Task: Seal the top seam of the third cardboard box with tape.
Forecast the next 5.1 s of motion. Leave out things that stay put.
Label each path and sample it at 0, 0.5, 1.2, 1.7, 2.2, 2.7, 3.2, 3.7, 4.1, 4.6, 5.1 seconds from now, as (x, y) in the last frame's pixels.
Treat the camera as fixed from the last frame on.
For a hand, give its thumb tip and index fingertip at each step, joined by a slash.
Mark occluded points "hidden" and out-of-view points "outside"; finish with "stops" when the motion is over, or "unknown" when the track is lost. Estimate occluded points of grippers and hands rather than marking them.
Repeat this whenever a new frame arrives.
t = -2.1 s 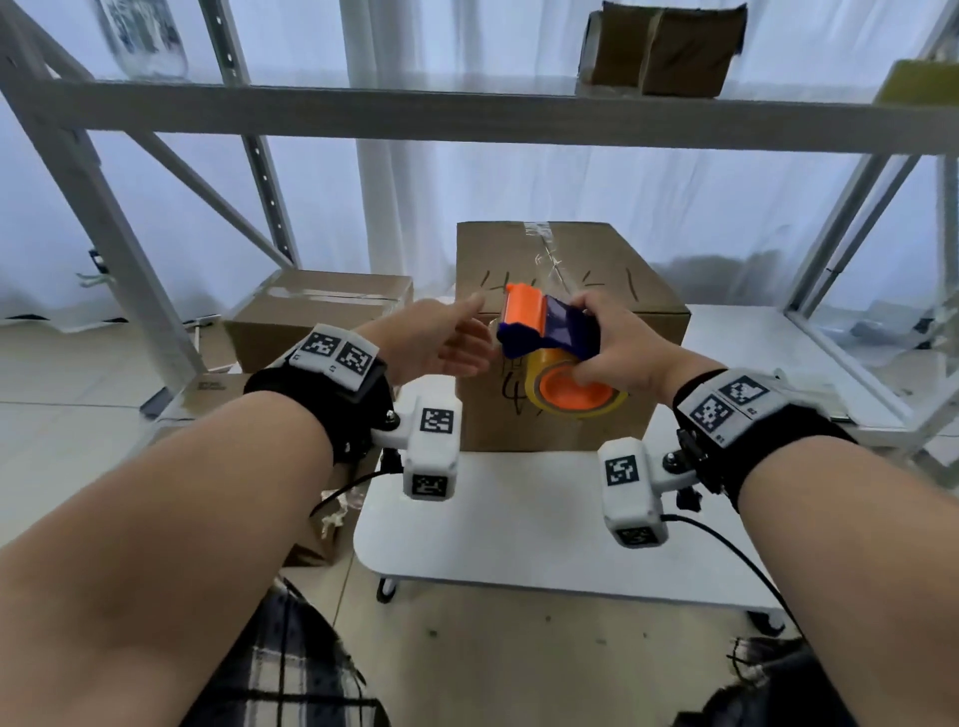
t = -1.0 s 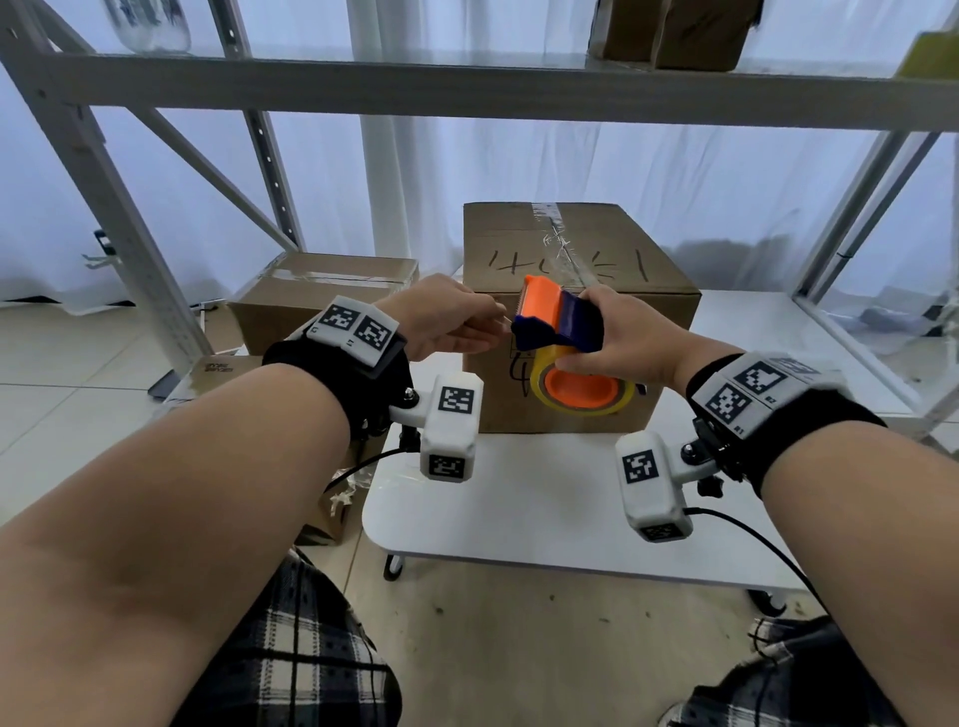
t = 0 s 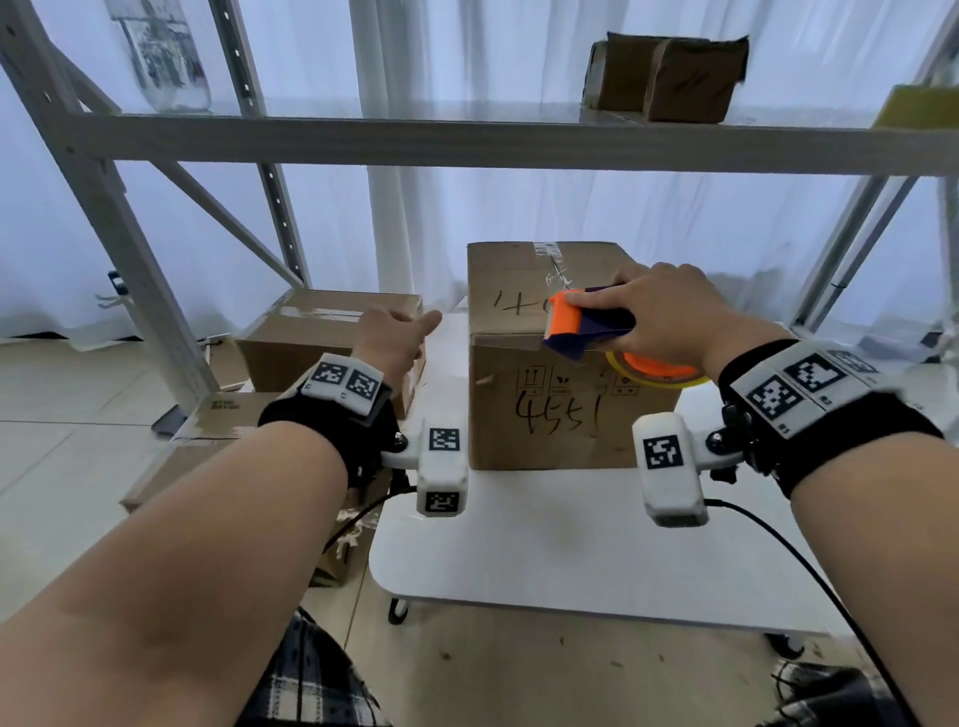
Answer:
orange and blue tape dispenser: (617, 336) (629, 328) (623, 317) (621, 326) (626, 333) (631, 335) (639, 335) (642, 333) (615, 327) (616, 312) (615, 314)
left hand: (440, 307)/(425, 329) (452, 307)/(435, 321) (445, 308)/(430, 321) (465, 333)/(453, 359) (473, 353)/(457, 364) (486, 352)/(498, 321) (505, 353)/(502, 330) (507, 359)/(519, 311) (475, 345)/(489, 308) (480, 345)/(490, 303) (525, 342)/(527, 293)
right hand: (588, 334)/(562, 285) (595, 327)/(570, 281) (592, 316)/(562, 275) (591, 327)/(563, 285) (596, 331)/(569, 288) (606, 332)/(577, 285) (613, 329)/(583, 284) (613, 329)/(586, 284) (584, 333)/(551, 283) (586, 321)/(546, 285) (583, 316)/(547, 283)

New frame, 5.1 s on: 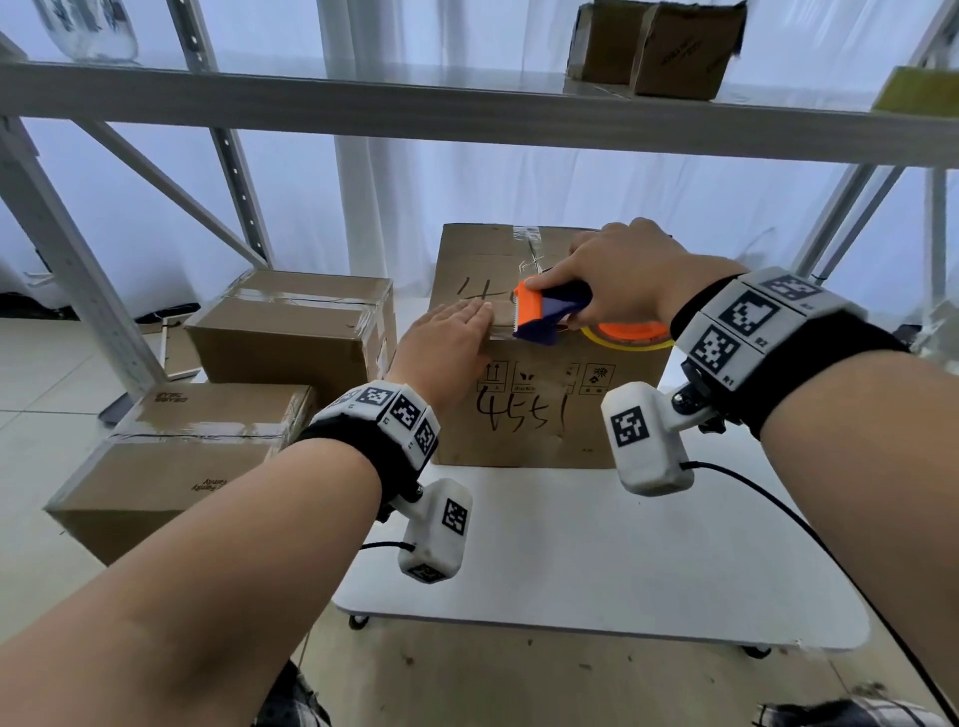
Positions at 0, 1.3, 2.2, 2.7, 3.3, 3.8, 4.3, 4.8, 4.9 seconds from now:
orange and blue tape dispenser: (590, 312) (585, 317) (640, 319) (643, 324) (641, 326) (620, 325) (593, 325) (646, 337) (645, 337)
large cardboard box marked 4551: (536, 345) (523, 347) (527, 347) (530, 347) (527, 349) (517, 344) (497, 343) stops
left hand: (492, 339)/(495, 285) (499, 358)/(493, 289) (497, 356)/(496, 293) (559, 369)/(546, 297) (505, 357)/(493, 290) (512, 345)/(525, 295) (512, 344)/(520, 292) (515, 358)/(521, 294) (527, 364)/(525, 293)
right hand: (554, 314)/(517, 275) (548, 323)/(515, 278) (618, 325)/(569, 281) (619, 330)/(568, 283) (622, 330)/(569, 287) (598, 330)/(550, 288) (571, 333)/(536, 288) (617, 347)/(579, 289) (617, 346)/(579, 288)

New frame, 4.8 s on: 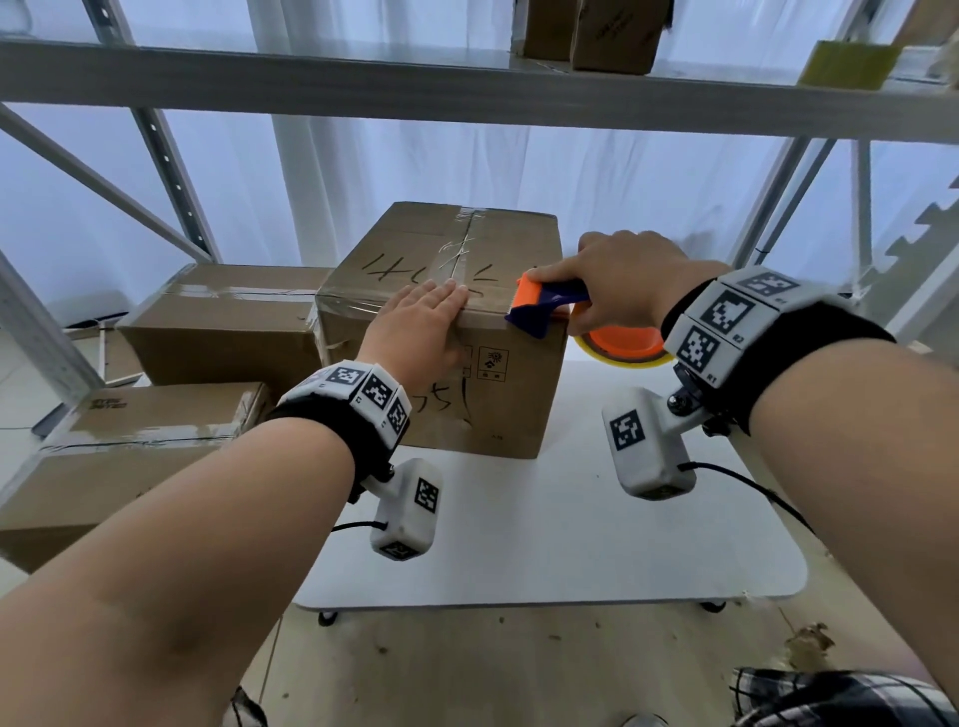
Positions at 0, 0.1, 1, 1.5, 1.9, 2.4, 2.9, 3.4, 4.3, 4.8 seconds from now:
orange and blue tape dispenser: (590, 312) (590, 312) (594, 307) (636, 306) (631, 303) (649, 316) (694, 323) (687, 332) (644, 358) (658, 370)
left hand: (465, 340)/(468, 276) (478, 345)/(472, 274) (491, 346)/(495, 281) (507, 356)/(510, 284) (523, 351)/(515, 281) (527, 357)/(527, 288) (545, 360)/(543, 290) (558, 360)/(562, 294) (545, 338)/(564, 290) (552, 342)/(565, 290)
right hand: (563, 323)/(524, 267) (563, 322)/(524, 266) (570, 319)/(534, 259) (610, 311)/(569, 254) (608, 308)/(565, 258) (632, 322)/(592, 262) (677, 326)/(641, 270) (682, 350)/(665, 294) (637, 363)/(586, 331) (648, 376)/(609, 327)

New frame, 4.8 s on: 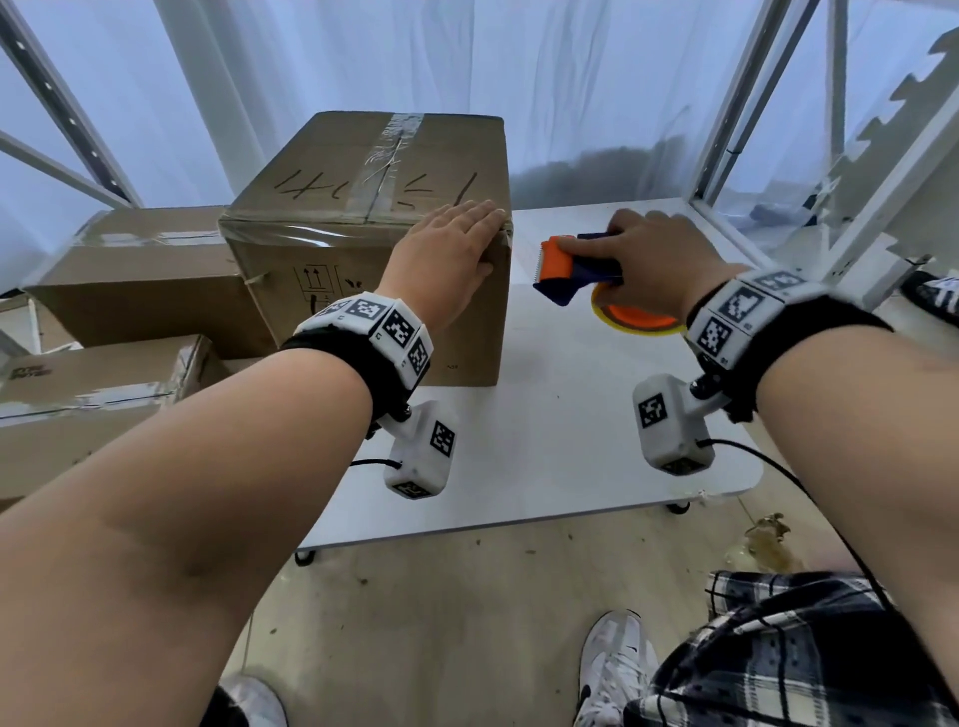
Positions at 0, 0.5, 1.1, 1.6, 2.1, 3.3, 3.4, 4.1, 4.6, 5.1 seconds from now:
orange and blue tape dispenser: (611, 280) (686, 305) (574, 356) (580, 383) (565, 399) stops
left hand: (491, 256)/(501, 196) (482, 271)/(482, 209) (483, 273)/(485, 210) (503, 266)/(506, 200) (295, 206)/(307, 199) (254, 253)/(258, 213) (243, 234)/(253, 209) (272, 234)/(282, 204) (328, 223)/(336, 201) (330, 224)/(332, 205)
right hand: (598, 286)/(555, 236) (671, 319)/(651, 262) (555, 332)/(586, 320) (591, 317)/(601, 288) (360, 205)/(356, 195) (304, 249)/(311, 206) (303, 249)/(310, 205) (300, 233)/(305, 207) (362, 236)/(363, 205) (385, 231)/(390, 208)

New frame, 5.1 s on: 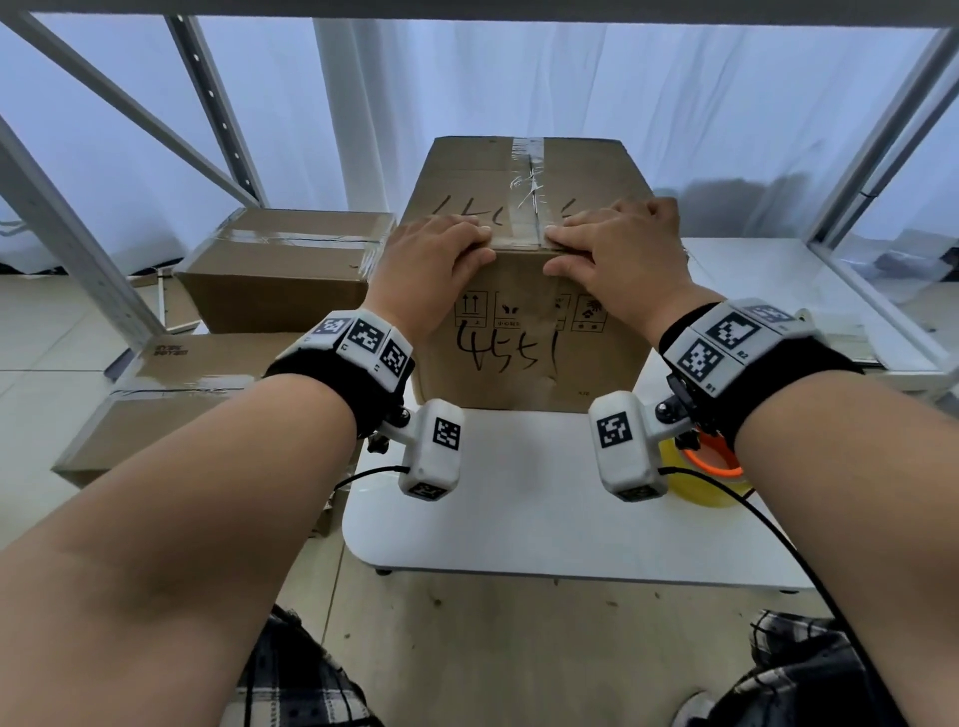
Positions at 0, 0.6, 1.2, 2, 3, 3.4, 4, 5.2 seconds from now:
large cardboard box marked 4551: (532, 274) (532, 274) (532, 274) (532, 274) (532, 274) (532, 274) (515, 274) (508, 281)
left hand: (488, 246)/(487, 227) (574, 245)/(576, 224) (628, 253)/(627, 228) (649, 260)/(645, 233) (630, 288)/(638, 236) (630, 305)/(639, 235) (656, 305)/(635, 242) (401, 240)/(399, 236)
right hand: (543, 258)/(544, 234) (642, 206)/(622, 177) (699, 207)/(679, 199) (712, 224)/(683, 245) (651, 290)/(669, 259) (640, 287)/(661, 264) (667, 240)/(661, 250) (629, 221)/(647, 227)

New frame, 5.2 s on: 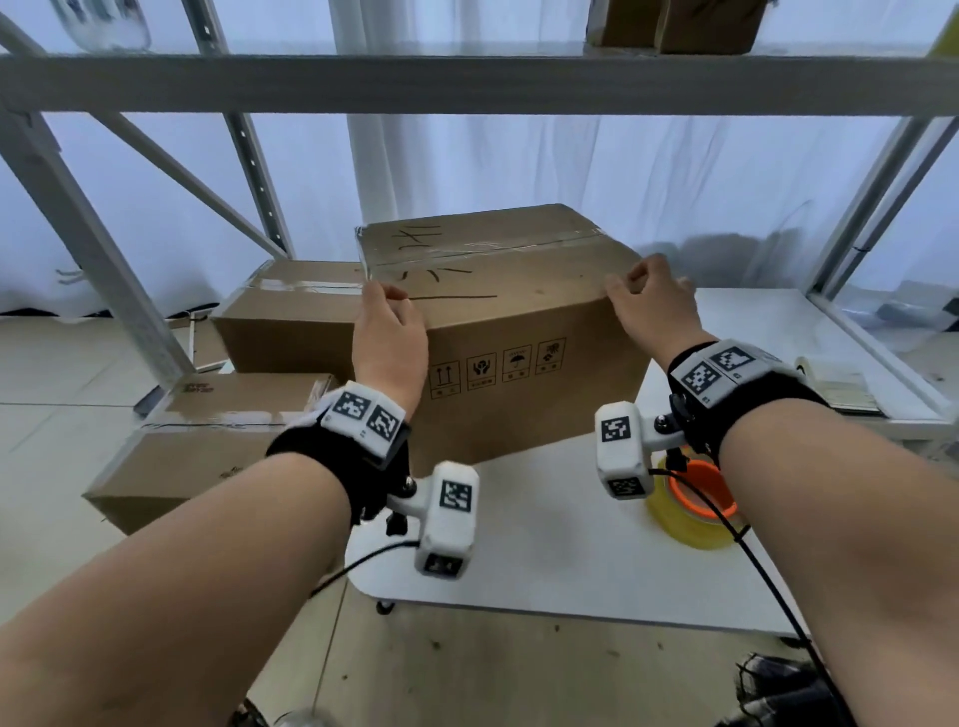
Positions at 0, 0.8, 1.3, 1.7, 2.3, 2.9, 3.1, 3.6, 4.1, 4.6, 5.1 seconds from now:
orange and blue tape dispenser: (694, 492) (694, 492) (694, 492) (694, 492) (702, 480) (692, 468) (662, 402) (554, 252) (563, 279) (576, 305) (562, 365)
large cardboard box marked 4551: (502, 330) (486, 327) (524, 344) (533, 346) (558, 327) (577, 348) (571, 349) (575, 357) stops
left hand: (408, 294)/(407, 290) (550, 310)/(530, 282) (549, 321)/(545, 292) (506, 357)/(545, 303) (585, 347)/(567, 293) (545, 335)/(576, 298) (510, 307)/(510, 278) (427, 236)/(458, 270) (467, 264)/(470, 279) (459, 298)/(461, 304) (493, 330)/(499, 344)
right hand: (612, 278)/(630, 283) (623, 292)/(618, 312) (570, 360)/(589, 299) (582, 326)/(567, 307) (710, 482)/(731, 466) (681, 458)/(645, 406) (629, 385)/(609, 323) (569, 279)/(555, 203) (543, 313)/(569, 239) (568, 334)/(585, 262) (573, 390)/(584, 324)

